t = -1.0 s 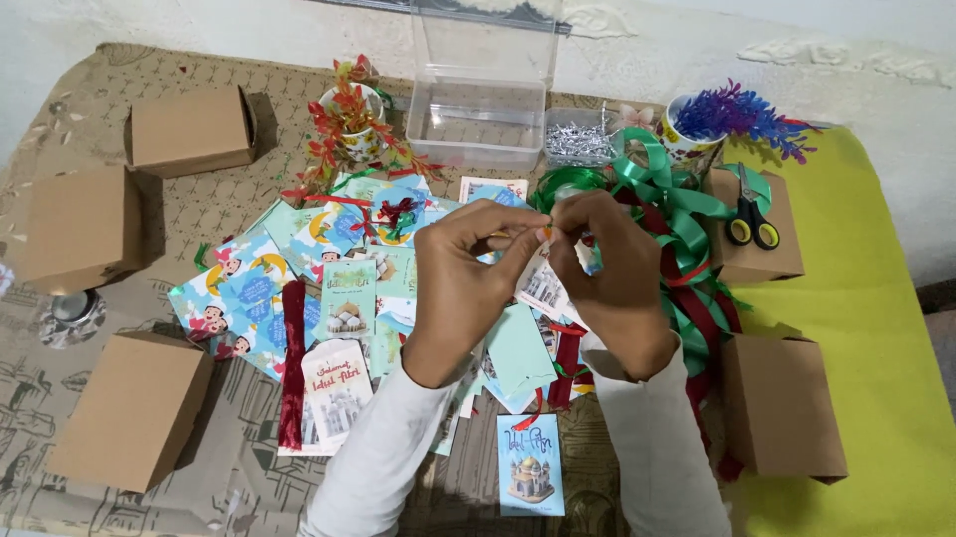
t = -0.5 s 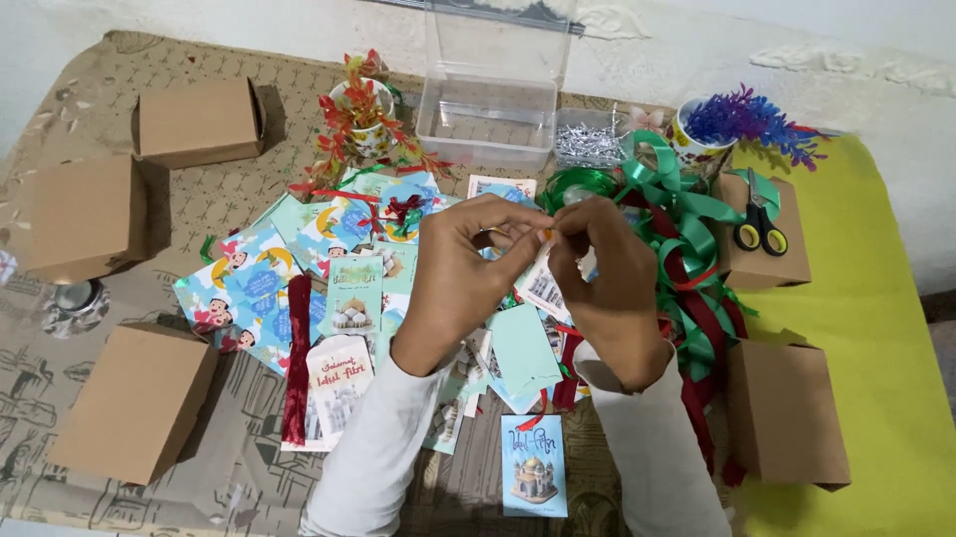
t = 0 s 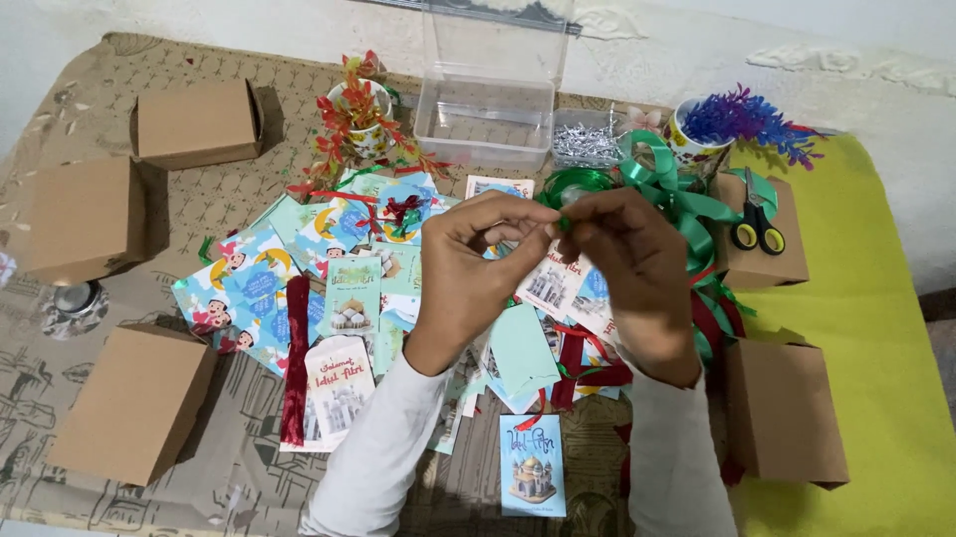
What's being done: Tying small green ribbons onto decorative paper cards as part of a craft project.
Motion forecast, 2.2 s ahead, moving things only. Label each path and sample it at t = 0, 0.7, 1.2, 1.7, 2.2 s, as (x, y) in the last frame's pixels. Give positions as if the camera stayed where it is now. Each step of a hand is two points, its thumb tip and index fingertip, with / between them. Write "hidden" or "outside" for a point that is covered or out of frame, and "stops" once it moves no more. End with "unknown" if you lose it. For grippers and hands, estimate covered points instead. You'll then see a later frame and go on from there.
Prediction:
short thin green ribbon: (563, 225) (561, 217) (568, 249) (548, 238) (543, 233)
left hand: (554, 230)/(559, 212) (553, 228)/(557, 200) (525, 269)/(536, 279) (529, 213)/(546, 214) (532, 212)/(548, 216)
right hand: (582, 222)/(567, 215) (580, 219)/(578, 211) (619, 207)/(612, 209) (576, 232)/(560, 223) (557, 232)/(561, 228)

